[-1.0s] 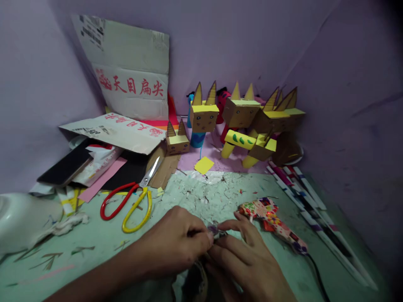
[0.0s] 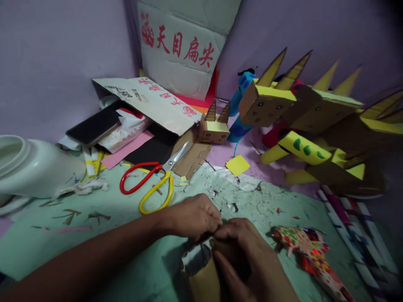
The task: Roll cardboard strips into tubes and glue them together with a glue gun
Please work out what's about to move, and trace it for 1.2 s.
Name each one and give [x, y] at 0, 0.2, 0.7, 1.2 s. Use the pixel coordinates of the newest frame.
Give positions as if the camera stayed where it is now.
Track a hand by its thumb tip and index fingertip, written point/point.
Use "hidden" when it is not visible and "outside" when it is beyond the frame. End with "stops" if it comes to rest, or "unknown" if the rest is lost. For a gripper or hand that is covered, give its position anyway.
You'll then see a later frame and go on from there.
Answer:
pair of joined brown cardboard tubes: [213, 270] [213, 274] [242, 257] [235, 301]
left hand: [214, 231]/[209, 235] [218, 231]/[214, 238] [223, 196]/[221, 198] outside/[228, 264]
right hand: [223, 250]/[215, 242] [222, 255]/[224, 220] [261, 247]/[270, 255] outside

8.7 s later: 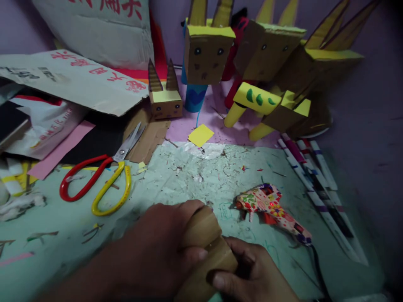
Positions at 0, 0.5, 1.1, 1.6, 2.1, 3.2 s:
pair of joined brown cardboard tubes: [207, 252] [206, 252] [203, 251] [199, 254] [194, 257] [196, 252]
left hand: [200, 250]/[202, 236] [196, 246]/[200, 237] [196, 248]/[202, 234] [188, 247]/[188, 209] [166, 259]/[174, 227] [173, 243]/[181, 213]
right hand: [211, 274]/[207, 267] [215, 278]/[211, 279] [210, 263]/[218, 272] [208, 256]/[218, 266] [210, 256]/[216, 258] [223, 278]/[212, 273]

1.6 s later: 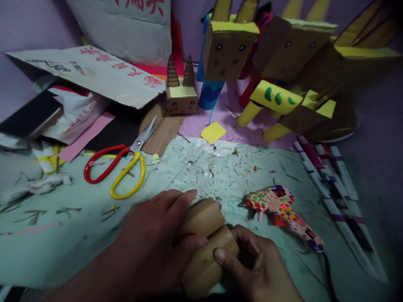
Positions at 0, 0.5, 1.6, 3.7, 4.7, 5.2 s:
pair of joined brown cardboard tubes: [207, 243] [201, 246] [203, 242] [235, 265] [217, 277] [202, 240]
left hand: [196, 235]/[199, 200] [175, 243]/[184, 215] [182, 230]/[191, 204] [185, 279]/[180, 216] unknown
right hand: [215, 247]/[224, 258] [217, 247]/[222, 251] [227, 270]/[217, 263] [250, 296]/[241, 221] outside/[214, 220] [245, 220]/[219, 196]

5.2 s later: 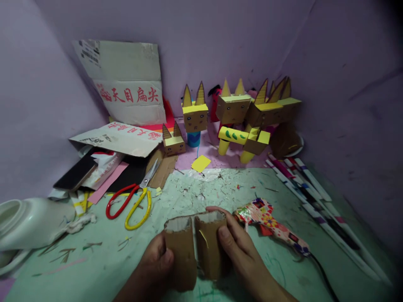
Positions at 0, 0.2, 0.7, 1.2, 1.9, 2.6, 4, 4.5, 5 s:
pair of joined brown cardboard tubes: [196, 248] [194, 252] [198, 242] [200, 247] [202, 247] [193, 244] [180, 226] [181, 217] [191, 227]
left hand: [175, 248]/[185, 233] [176, 261]/[188, 229] [186, 255]/[191, 231] [193, 267]/[194, 237] [190, 258]/[194, 243] [180, 237]/[177, 205] [169, 236]/[167, 206] [170, 223]/[165, 200] [179, 222]/[185, 202]
right hand: [219, 223]/[206, 212] [215, 228]/[201, 215] [195, 266]/[203, 216] [200, 266]/[202, 234] [210, 256]/[209, 233] [209, 256]/[202, 224] [292, 239]/[287, 223] unknown

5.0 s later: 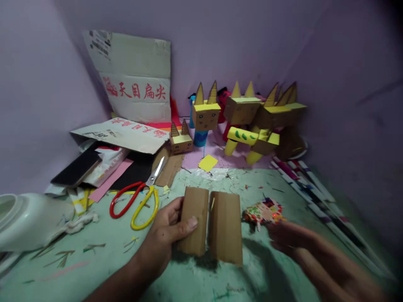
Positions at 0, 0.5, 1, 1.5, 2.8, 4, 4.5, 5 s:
pair of joined brown cardboard tubes: [210, 225] [218, 230] [216, 226] [220, 230] [210, 209] [182, 190] [194, 200] [207, 210]
floral patterned glue gun: [268, 216] [268, 216] [268, 216] [268, 216] [268, 216] [282, 202] [268, 183] [268, 183]
left hand: [198, 219]/[199, 200] [206, 212]/[210, 196] [205, 212]/[208, 200] [211, 246]/[212, 219] [213, 221]/[198, 196] [177, 194]/[171, 176] [188, 203]/[182, 182] [203, 222]/[190, 186]
right hand: [290, 251]/[279, 227] [234, 226]/[220, 207] [231, 222]/[218, 209] [230, 249]/[220, 214] [224, 230]/[215, 216] [289, 218]/[281, 202] [252, 191]/[255, 170] [225, 225]/[209, 197]

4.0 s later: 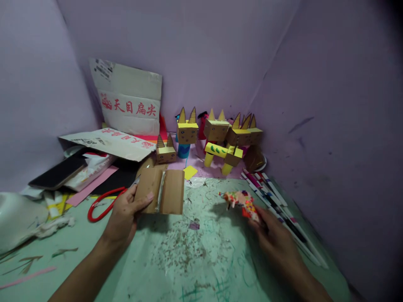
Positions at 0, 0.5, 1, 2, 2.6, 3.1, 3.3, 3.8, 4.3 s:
pair of joined brown cardboard tubes: [161, 191] [171, 200] [180, 208] [182, 214] [180, 215] [182, 208] [180, 209] [182, 204] [191, 192]
floral patterned glue gun: [245, 205] [236, 190] stops
left hand: [156, 193]/[154, 180] [164, 200]/[162, 186] [176, 217]/[169, 189] unknown
right hand: [250, 218]/[246, 206] [220, 194]/[224, 178] [192, 217]/[184, 198] [184, 229]/[185, 206] [183, 228]/[185, 204] [195, 201]/[185, 193] [194, 206]/[184, 195] [194, 201]/[189, 194] [202, 197]/[203, 191]

